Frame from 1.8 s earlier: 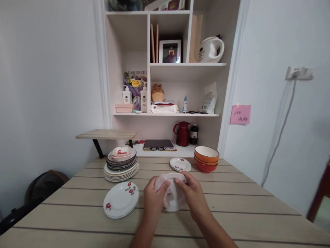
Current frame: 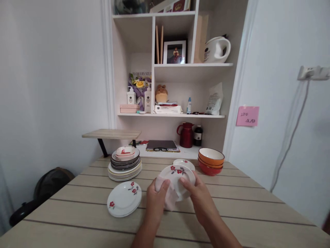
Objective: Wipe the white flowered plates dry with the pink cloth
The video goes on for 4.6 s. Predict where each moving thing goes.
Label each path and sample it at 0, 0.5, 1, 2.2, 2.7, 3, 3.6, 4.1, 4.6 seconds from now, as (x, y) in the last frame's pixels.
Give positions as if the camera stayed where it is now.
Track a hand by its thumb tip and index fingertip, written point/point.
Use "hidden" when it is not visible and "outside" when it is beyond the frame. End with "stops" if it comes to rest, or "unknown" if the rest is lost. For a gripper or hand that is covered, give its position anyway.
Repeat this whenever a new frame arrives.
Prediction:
white plate with red flowers: (177, 183) (177, 186) (196, 176) (180, 188) (188, 180) (189, 179) (183, 183) (185, 182) (189, 180)
pink cloth: (167, 191) (168, 191) (161, 188) (159, 185) (171, 194) (162, 183) (164, 185) (164, 184) (160, 181)
left hand: (170, 181)/(168, 182) (169, 179)/(169, 180) (153, 176)/(158, 177) (166, 180)/(165, 179) (177, 188)/(175, 180) (164, 178)/(166, 174) (169, 180)/(166, 170) (168, 179)/(165, 170) (158, 175)/(157, 170)
right hand: (182, 177)/(182, 171) (183, 177)/(181, 172) (199, 171)/(200, 168) (185, 177)/(186, 175) (196, 175)/(197, 172) (197, 173)/(198, 171) (192, 174)/(192, 173) (191, 174)/(193, 173) (198, 173)/(200, 171)

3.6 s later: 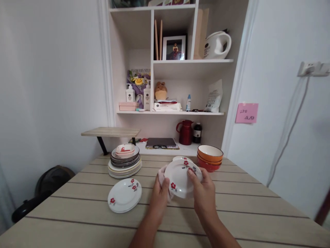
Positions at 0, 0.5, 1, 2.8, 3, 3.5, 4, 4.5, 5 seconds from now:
white plate with red flowers: (183, 179) (184, 179) (188, 176) (174, 182) (174, 186) (183, 177) (194, 171) (183, 177) (177, 178)
pink cloth: (164, 182) (164, 180) (159, 178) (155, 179) (159, 179) (161, 178) (169, 180) (171, 186) (168, 186)
left hand: (169, 176)/(166, 167) (167, 176)/(165, 167) (157, 172)/(156, 167) (161, 173)/(159, 170) (167, 175)/(165, 173) (162, 173)/(161, 168) (163, 174)/(163, 166) (166, 175)/(164, 165) (172, 180)/(170, 174)
right hand: (191, 171)/(192, 169) (191, 170)/(192, 169) (197, 169)/(199, 167) (180, 175)/(178, 169) (179, 181)/(178, 173) (189, 171)/(189, 165) (199, 169)/(200, 165) (190, 170)/(188, 167) (183, 174)/(183, 168)

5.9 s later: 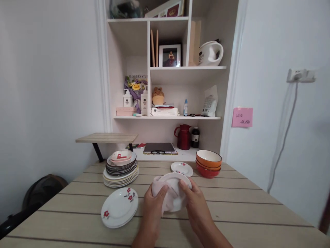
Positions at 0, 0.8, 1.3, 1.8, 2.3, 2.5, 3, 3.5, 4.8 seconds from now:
left hand: (167, 185)/(165, 181) (171, 195)/(169, 188) (162, 185)/(157, 178) (169, 189)/(166, 183) (167, 186)/(162, 179) (165, 184)/(160, 177) (165, 186)/(160, 177) (166, 185)/(161, 177) (167, 185)/(164, 180)
right hand: (181, 180)/(179, 176) (183, 195)/(182, 196) (174, 187)/(171, 179) (176, 187)/(178, 174) (178, 184)/(177, 184) (179, 182)/(177, 177) (174, 187)/(177, 176) (180, 182)/(178, 183) (184, 180)/(185, 183)

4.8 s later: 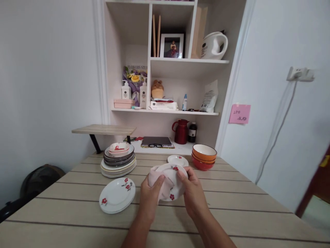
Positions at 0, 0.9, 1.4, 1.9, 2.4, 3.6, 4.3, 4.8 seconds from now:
white plate with red flowers: (170, 183) (171, 187) (169, 179) (175, 191) (170, 187) (170, 184) (171, 187) (169, 182)
pink cloth: (160, 182) (161, 186) (162, 186) (167, 191) (161, 185) hidden (163, 188) (162, 187)
left hand: (164, 175)/(161, 171) (167, 179)/(165, 179) (163, 176)/(163, 175) (172, 184)/(170, 180) (167, 177)/(164, 175) unknown

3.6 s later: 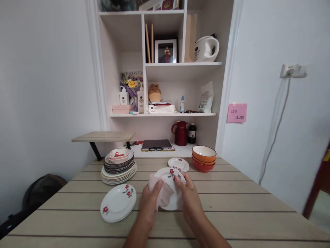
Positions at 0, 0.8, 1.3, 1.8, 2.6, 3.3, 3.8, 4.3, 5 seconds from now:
right hand: (176, 177)/(176, 177) (176, 177)/(176, 180) (178, 177)/(179, 179) (178, 175)/(175, 175) (174, 177)/(172, 171) (174, 179)/(175, 175) (177, 176)/(179, 172) (174, 183)/(174, 180) (176, 178)/(175, 174)

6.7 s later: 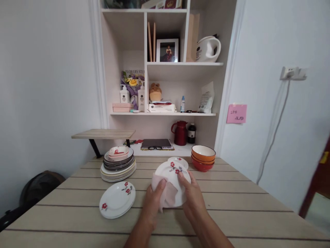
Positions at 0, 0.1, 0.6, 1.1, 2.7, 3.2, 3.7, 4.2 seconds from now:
white plate with red flowers: (172, 184) (173, 184) (174, 192) (172, 187) (172, 189) (171, 195) (171, 197) (172, 187)
right hand: (179, 173)/(182, 168) (180, 172)/(183, 167) (176, 177)/(177, 174) (178, 175)/(180, 170) (177, 175)/(178, 174) (174, 180)/(174, 180) (173, 182)/(176, 185) (178, 175)/(180, 175)

